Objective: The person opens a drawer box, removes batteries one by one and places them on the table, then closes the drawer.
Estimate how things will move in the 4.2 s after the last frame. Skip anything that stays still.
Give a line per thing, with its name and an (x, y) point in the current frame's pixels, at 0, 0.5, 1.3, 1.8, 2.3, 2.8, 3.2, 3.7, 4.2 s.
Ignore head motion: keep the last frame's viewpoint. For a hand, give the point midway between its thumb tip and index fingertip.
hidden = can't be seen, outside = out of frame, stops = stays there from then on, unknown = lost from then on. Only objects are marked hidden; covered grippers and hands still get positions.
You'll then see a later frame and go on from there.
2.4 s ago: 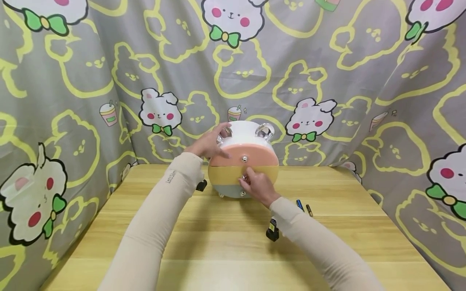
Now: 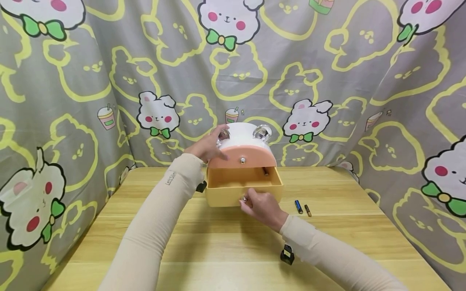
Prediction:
right hand: (245, 203) (246, 204) (247, 208) (247, 210) (247, 210) (247, 212) (245, 214) (245, 209) (245, 195)

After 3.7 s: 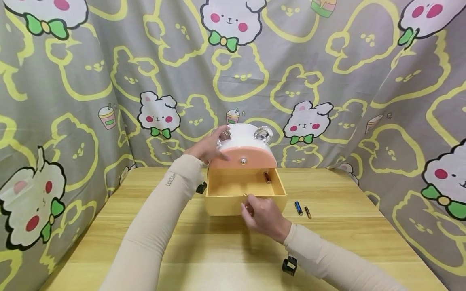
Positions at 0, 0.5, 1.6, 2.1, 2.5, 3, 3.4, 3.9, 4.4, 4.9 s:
right hand: (246, 210) (246, 196) (256, 182) (261, 187) (265, 187) (264, 187) (264, 190) (257, 192) stops

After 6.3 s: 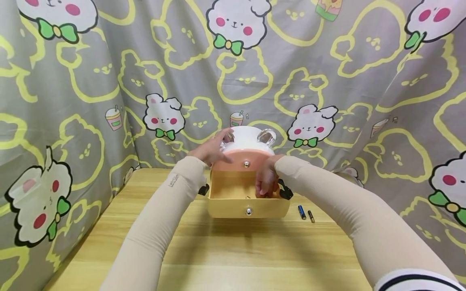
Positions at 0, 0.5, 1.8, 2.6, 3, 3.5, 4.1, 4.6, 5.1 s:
red battery: hidden hidden (268, 192) (266, 189) (266, 187) (266, 182) (272, 183) (276, 175) (278, 168)
right hand: (263, 199) (263, 197) (265, 192) (268, 185) (271, 184) (271, 180) (275, 183) (275, 178) (275, 169)

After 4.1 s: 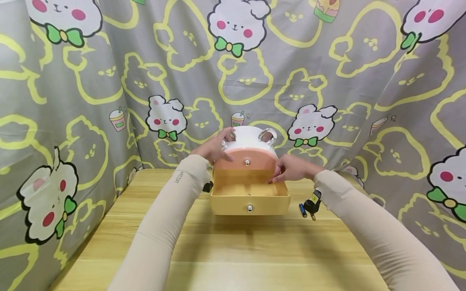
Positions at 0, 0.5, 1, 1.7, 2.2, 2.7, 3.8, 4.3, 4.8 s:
red battery: (272, 181) (276, 174) (278, 166) (281, 166) (286, 165) (293, 172) (306, 186) (310, 191) (313, 196)
right hand: (276, 181) (276, 177) (276, 168) (279, 169) (285, 168) (292, 174) (305, 190) (308, 193) (313, 199)

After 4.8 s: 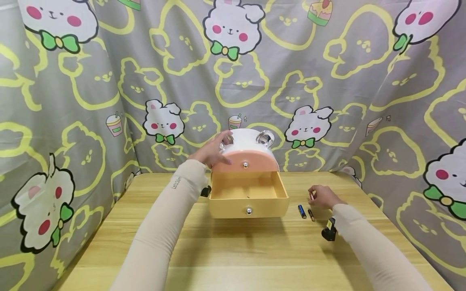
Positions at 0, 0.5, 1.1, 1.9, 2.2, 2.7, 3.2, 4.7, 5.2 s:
red battery: (312, 196) (313, 199) (314, 201) (314, 202) (314, 202) (313, 202) (307, 206) stops
right hand: (311, 200) (314, 202) (315, 205) (315, 205) (315, 204) (316, 204) (313, 198) (277, 182) (264, 187)

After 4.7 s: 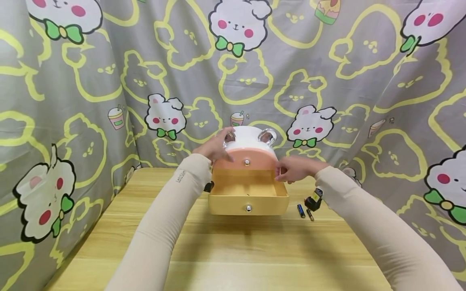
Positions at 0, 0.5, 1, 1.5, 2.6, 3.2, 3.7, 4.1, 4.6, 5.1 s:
right hand: (279, 181) (265, 185) (260, 188) (257, 195) (247, 201) (255, 202) (255, 199) (252, 196) (253, 190) (253, 187)

